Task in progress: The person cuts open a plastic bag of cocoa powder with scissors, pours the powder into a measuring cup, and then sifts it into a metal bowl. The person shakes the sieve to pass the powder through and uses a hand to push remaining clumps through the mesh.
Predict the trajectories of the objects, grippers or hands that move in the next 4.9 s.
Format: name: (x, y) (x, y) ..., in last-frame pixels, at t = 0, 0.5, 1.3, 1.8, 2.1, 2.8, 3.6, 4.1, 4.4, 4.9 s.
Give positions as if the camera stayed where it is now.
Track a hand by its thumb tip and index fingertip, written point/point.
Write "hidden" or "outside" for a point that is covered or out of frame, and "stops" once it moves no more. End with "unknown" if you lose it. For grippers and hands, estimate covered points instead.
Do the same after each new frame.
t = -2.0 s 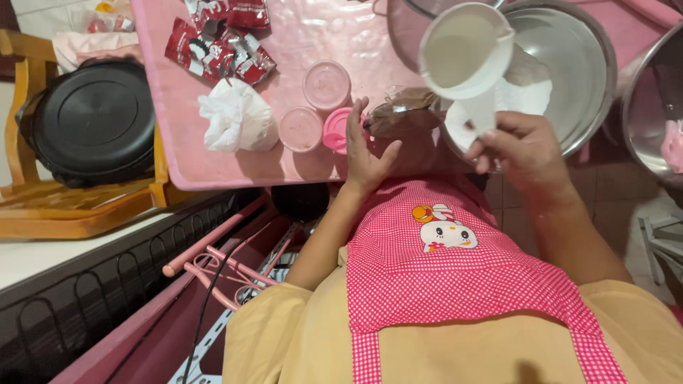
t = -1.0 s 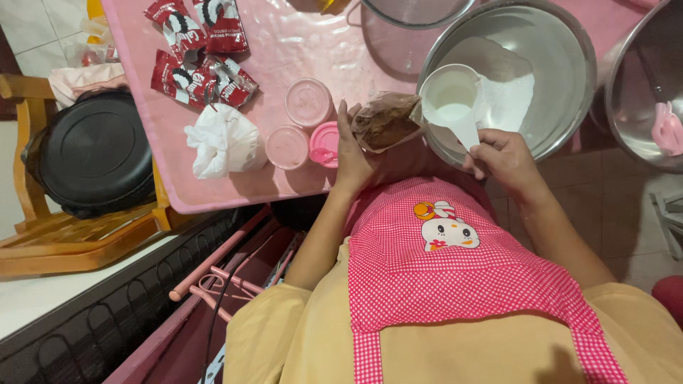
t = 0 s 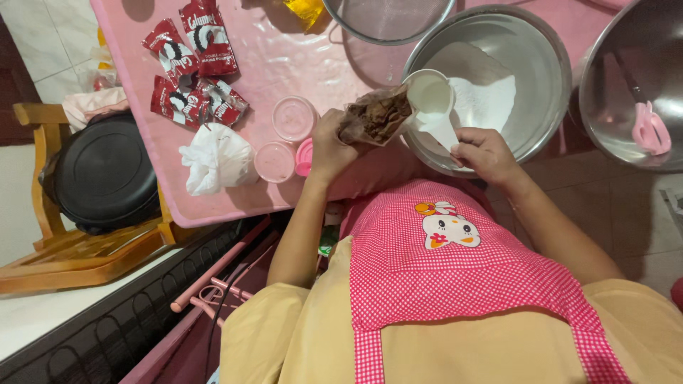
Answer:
white plastic measuring cup: (429, 99) (439, 96) (444, 91) (444, 88) (462, 93) (464, 85) (457, 60) (461, 96) (462, 110) (475, 125)
plastic bag of cocoa powder: (375, 117) (391, 113) (365, 126) stops
metal mesh sieve with wire handle: (386, 13) (386, 13) (386, 13) (386, 13) (386, 13) (386, 13) outside outside outside (502, 49)
left hand: (365, 130)/(357, 125) (373, 134)/(371, 120) (376, 147)/(334, 105) (393, 162)/(316, 117) (410, 175)/(393, 160) (488, 119)/(486, 137) (485, 91)/(481, 110) (493, 131)/(490, 138) (491, 145)/(490, 147) (503, 168)/(500, 168)
right hand: (451, 148)/(445, 151) (460, 145)/(452, 149) (479, 141)/(465, 135) (476, 146)/(464, 139) (495, 150)/(484, 144) (553, 27)/(551, 15) outside outside outside (644, 71)/(624, 43)

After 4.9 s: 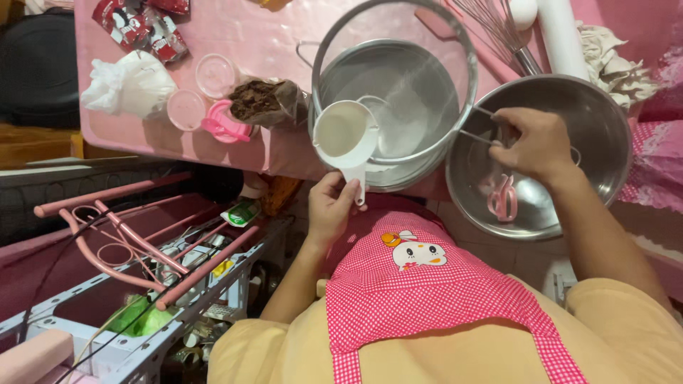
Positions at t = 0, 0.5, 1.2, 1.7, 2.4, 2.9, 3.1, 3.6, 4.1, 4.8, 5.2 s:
white plastic measuring cup: (346, 135) (370, 134) (373, 117) (344, 99) (342, 108) (332, 103) (328, 99) (353, 96) (384, 114) (394, 117) (390, 118)
plastic bag of cocoa powder: (268, 103) (268, 103) (268, 103) (268, 103) (278, 107) (276, 103) (272, 97) (276, 97) (307, 116) (329, 116) (325, 113)
metal mesh sieve with wire handle: (394, 81) (386, 111) (385, 102) stops
left hand: (356, 181)/(359, 181) (376, 175)/(381, 173) (383, 165)/(384, 159) (278, 142)/(274, 148) (253, 92)/(260, 88) (268, 109)/(262, 100) (264, 108)/(255, 96) (263, 113)/(256, 102) (320, 133)/(309, 113) (338, 130)/(337, 107) (335, 148)/(344, 83)
right hand: (500, 145)/(494, 117) (486, 168)/(480, 144) (391, 153)/(392, 154) (352, 133)/(353, 137) (346, 143)/(344, 144) (332, 137)/(330, 142) (329, 136)/(325, 144) (356, 136)/(352, 139) (390, 148)/(382, 146) (404, 144)/(397, 152) (400, 144)/(395, 155)

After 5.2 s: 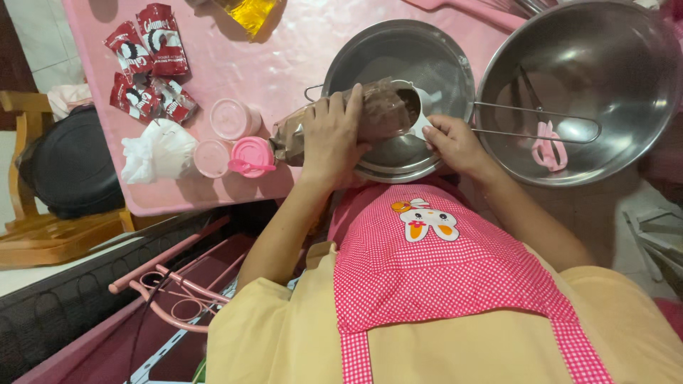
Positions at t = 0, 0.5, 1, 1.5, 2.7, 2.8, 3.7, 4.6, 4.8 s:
white plastic measuring cup: (408, 106) (404, 105) (404, 104) (406, 105) (406, 113) (407, 112) (400, 119) stops
plastic bag of cocoa powder: (347, 121) (343, 121) (341, 119) (345, 124) (347, 134) (345, 133) (324, 130) (314, 120) (314, 122)
left hand: (364, 150)/(356, 86) (363, 141)/(368, 93) (369, 130)/(359, 97) (352, 122)/(347, 115) (349, 119)/(347, 122) (345, 114)/(345, 119) (336, 117)/(335, 111) (345, 97)/(347, 103) (342, 96)/(342, 103)
right hand: (425, 127)/(423, 139) (427, 125)/(424, 136) (426, 124)/(423, 133) (429, 124)/(423, 130) (425, 134)/(421, 145) (426, 134)/(421, 144) (419, 137)/(413, 141) (410, 131)/(413, 143) (407, 131)/(409, 144)

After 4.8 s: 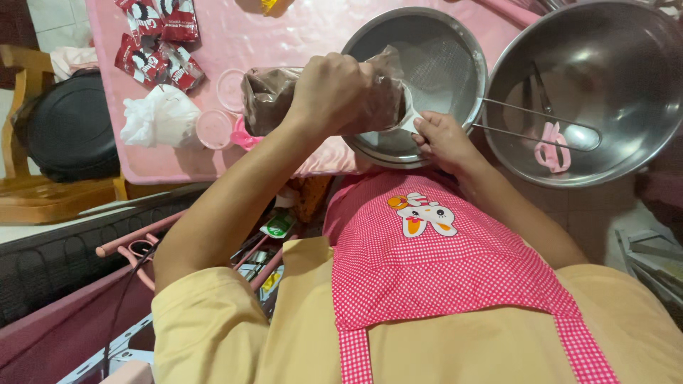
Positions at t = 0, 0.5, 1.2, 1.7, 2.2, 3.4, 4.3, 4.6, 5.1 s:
white plastic measuring cup: (402, 107) (400, 105) (396, 100) (400, 97) (396, 99) stops
plastic bag of cocoa powder: (322, 98) (316, 98) (307, 96) (312, 93) (305, 93) (307, 103) (300, 93) stops
left hand: (353, 74)/(352, 82) (349, 75)/(350, 85) (334, 71)/(335, 77) (341, 67)/(340, 79) (326, 79)/(330, 77) (318, 81)/(320, 89) (327, 69)/(330, 85) (317, 69)/(323, 86) (336, 112)/(312, 80)

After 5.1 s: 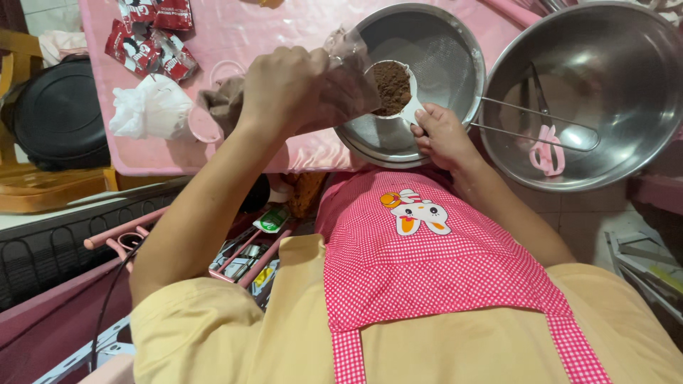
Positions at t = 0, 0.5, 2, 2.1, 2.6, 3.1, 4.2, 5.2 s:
white plastic measuring cup: (391, 91) (386, 87) (373, 96) (382, 95) (416, 82) (423, 83) (448, 102) (498, 71)
plastic bag of cocoa powder: (293, 92) (293, 94) (314, 98) (313, 95) (306, 93) (298, 97) (293, 100) (294, 102)
left hand: (330, 107)/(306, 74) (289, 76)/(294, 83) (273, 103)/(286, 101) (272, 101)/(287, 98) (269, 107)/(280, 97) (270, 117)/(276, 104) (266, 123)/(267, 100) (269, 124)/(267, 102)
right hand: (414, 110)/(413, 118) (412, 109)/(412, 119) (400, 119)/(394, 117) (409, 118)/(402, 117) (432, 121)/(432, 115) (450, 121)/(445, 115) (482, 137)/(475, 124) (487, 129)/(496, 132)

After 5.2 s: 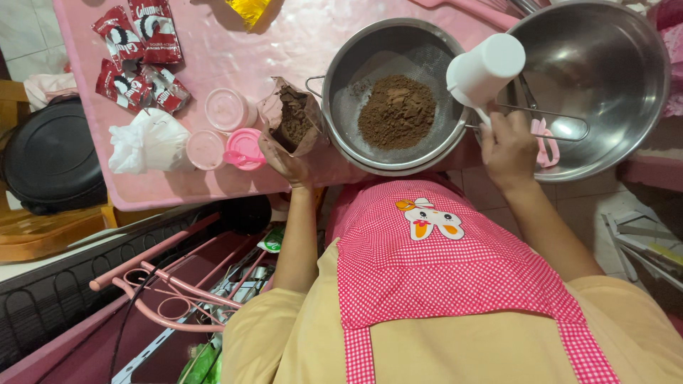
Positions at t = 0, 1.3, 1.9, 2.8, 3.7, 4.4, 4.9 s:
plastic bag of cocoa powder: (291, 119) (290, 121) (295, 117) (286, 118) (285, 125) (280, 130) (276, 136)
left hand: (269, 143)/(265, 121) (271, 142)/(271, 122) (263, 145)/(269, 129) (261, 139)/(263, 123) (269, 135)/(257, 124) (270, 137)/(258, 131) (249, 136)/(252, 142)
right hand: (481, 126)/(491, 128) (474, 125)/(485, 113) (324, 138)/(326, 127) (312, 135)/(309, 124) (305, 138)/(306, 135) (298, 141)/(301, 138) (294, 142)/(295, 135)

